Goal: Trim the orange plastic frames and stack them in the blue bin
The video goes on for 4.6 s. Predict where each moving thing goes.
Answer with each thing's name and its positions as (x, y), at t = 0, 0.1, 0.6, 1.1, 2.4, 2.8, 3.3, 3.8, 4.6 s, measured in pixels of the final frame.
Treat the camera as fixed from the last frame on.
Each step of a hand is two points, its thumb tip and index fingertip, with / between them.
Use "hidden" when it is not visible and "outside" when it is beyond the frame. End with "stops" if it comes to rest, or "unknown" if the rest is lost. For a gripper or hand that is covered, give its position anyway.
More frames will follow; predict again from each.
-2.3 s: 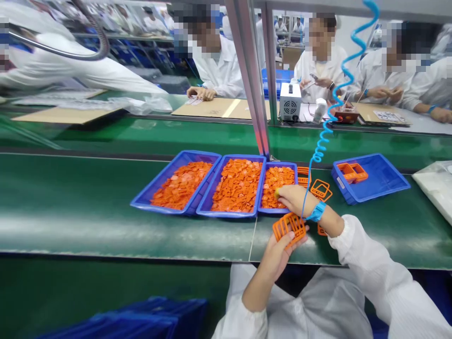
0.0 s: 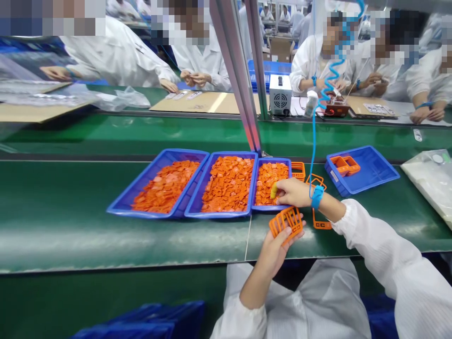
bunch of orange plastic frames: (286, 224) (286, 224) (286, 224) (286, 224) (285, 222) (287, 222) (290, 225) (274, 230) (264, 230)
left hand: (291, 225)/(292, 213) (291, 225)/(291, 213) (291, 226)/(292, 214) (291, 226)/(292, 213) (290, 224)/(291, 214) (294, 224)/(292, 213) (300, 229)/(298, 217) (279, 228)/(279, 218) (262, 226)/(269, 215)
right hand: (278, 202)/(273, 200) (278, 201)/(272, 199) (278, 198)/(273, 197) (275, 197)/(273, 195) (302, 226)/(301, 225) (302, 227)/(302, 225) (301, 228)/(303, 218) (305, 233)/(303, 220) (259, 191)/(260, 192)

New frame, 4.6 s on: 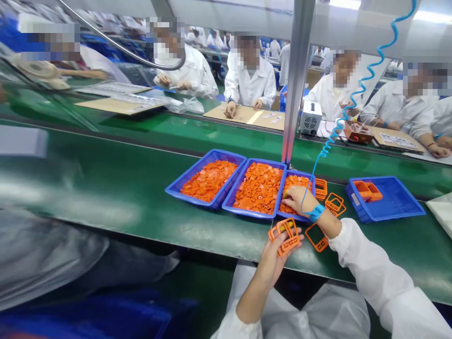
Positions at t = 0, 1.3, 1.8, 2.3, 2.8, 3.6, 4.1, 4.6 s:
bunch of orange plastic frames: (285, 236) (292, 241) (292, 244) (285, 240) (285, 237) stops
orange plastic frame: hidden hidden hidden (310, 236) (330, 226) hidden hidden (331, 227)
left hand: (285, 232)/(290, 224) (299, 242)/(297, 237) (301, 247)/(300, 243) (294, 241)/(292, 229) (287, 234)/(288, 225) stops
right hand: (282, 200)/(283, 201) (307, 247)/(307, 250) (306, 250)/(309, 237) (318, 244)/(315, 235) (328, 215)/(322, 212) (295, 200)/(294, 200) (295, 209)/(298, 210) (302, 242)/(301, 241)

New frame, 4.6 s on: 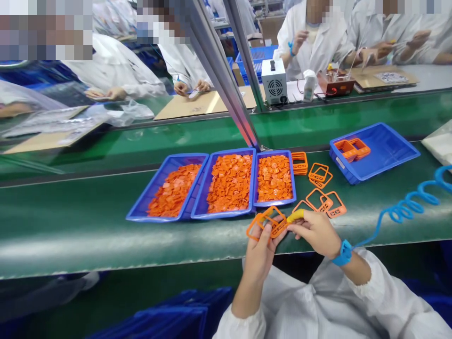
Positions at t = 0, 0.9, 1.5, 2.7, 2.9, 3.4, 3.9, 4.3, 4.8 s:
orange plastic frame: hidden hidden hidden (270, 222) (272, 222) (271, 222) (270, 222) (276, 218) (283, 226)
orange plastic frame: hidden hidden (284, 222) (326, 201) stops
left hand: (269, 223)/(271, 213) (277, 228)/(282, 221) (269, 223)/(279, 217) (276, 228)/(281, 222) (276, 227)/(281, 222) (275, 227)/(281, 222) (275, 226)/(281, 221) (282, 225)/(283, 214) (292, 228)/(292, 222)
right hand: (285, 228)/(286, 225) (289, 228)/(288, 218) (291, 230)/(293, 222) (280, 168)/(281, 168) (279, 170)/(279, 172) (275, 176)/(273, 173) (273, 178)/(273, 178) (289, 221)/(290, 220) (293, 226)/(296, 226)

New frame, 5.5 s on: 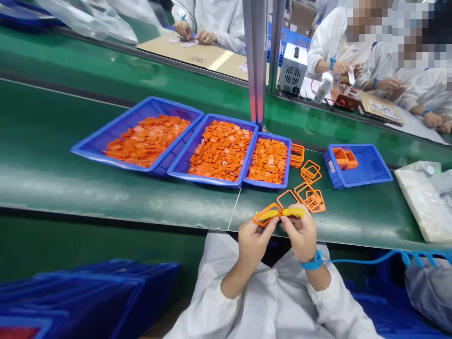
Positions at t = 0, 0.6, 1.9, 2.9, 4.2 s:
orange plastic frame: (268, 216) (271, 212) (284, 210) (295, 200) (338, 212)
left hand: (275, 217)/(276, 214) (279, 216)/(279, 212) (228, 143)/(230, 141) (288, 212)/(289, 212) (296, 222)/(297, 209)
right hand: (283, 217)/(282, 215) (281, 214)/(281, 212) (292, 218)/(288, 216) (300, 213)/(297, 210) (338, 221)/(339, 215)

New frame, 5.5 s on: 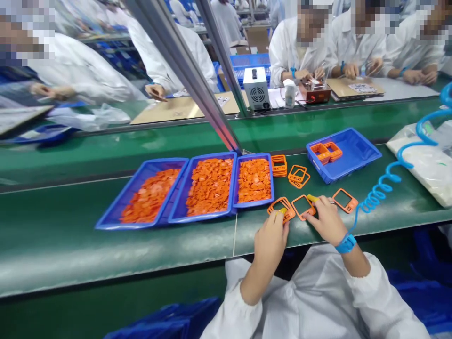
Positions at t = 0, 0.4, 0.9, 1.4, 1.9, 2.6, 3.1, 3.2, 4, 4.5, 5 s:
bunch of orange plastic frames: hidden (288, 211) (303, 206) (293, 205) (295, 202) (294, 203) (291, 206) (287, 207) (289, 206) stops
left hand: (285, 222)/(285, 221) (291, 224)/(293, 217) (305, 220)/(305, 220) (291, 224)/(290, 205) (198, 175)/(204, 174) (198, 179)/(204, 177) (217, 189)/(222, 188) (246, 207)/(251, 206) (288, 218)/(291, 218) (288, 216)/(284, 205) (290, 218)/(279, 206)
right hand: (305, 212)/(305, 203) (306, 212)/(303, 203) (311, 208)/(309, 202) (296, 210)/(297, 195) (297, 207)/(299, 192) (296, 210)/(301, 194) (292, 211)/(296, 194) (290, 213)/(294, 194) (290, 221)/(294, 196) (293, 217)/(295, 195) (294, 217)/(298, 195)

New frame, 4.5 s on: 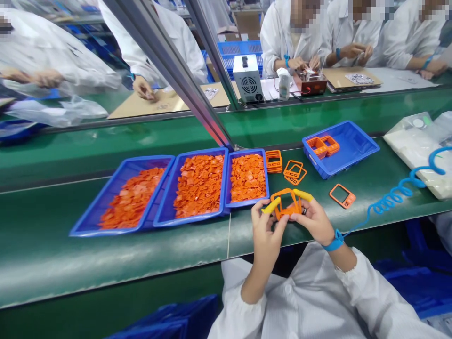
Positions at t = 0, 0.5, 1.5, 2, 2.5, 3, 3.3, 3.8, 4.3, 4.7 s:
orange plastic frame: hidden hidden (264, 223) (251, 224) (246, 225) stops
left hand: (285, 215)/(280, 204) (287, 216)/(274, 204) (263, 232)/(254, 219) (263, 232)/(260, 223) (219, 210)/(224, 199) (217, 174)/(221, 172) (212, 172)/(218, 173) (287, 213)/(290, 215) (283, 211)/(285, 211) (282, 211)/(283, 213)
right hand: (290, 216)/(291, 193) (291, 216)/(294, 192) (300, 203)/(299, 191) (299, 204)/(299, 192) (298, 204)/(296, 193) (298, 204)/(295, 192) (298, 204)/(295, 192) (293, 208)/(291, 199) (290, 209)/(287, 206) (288, 214)/(286, 206)

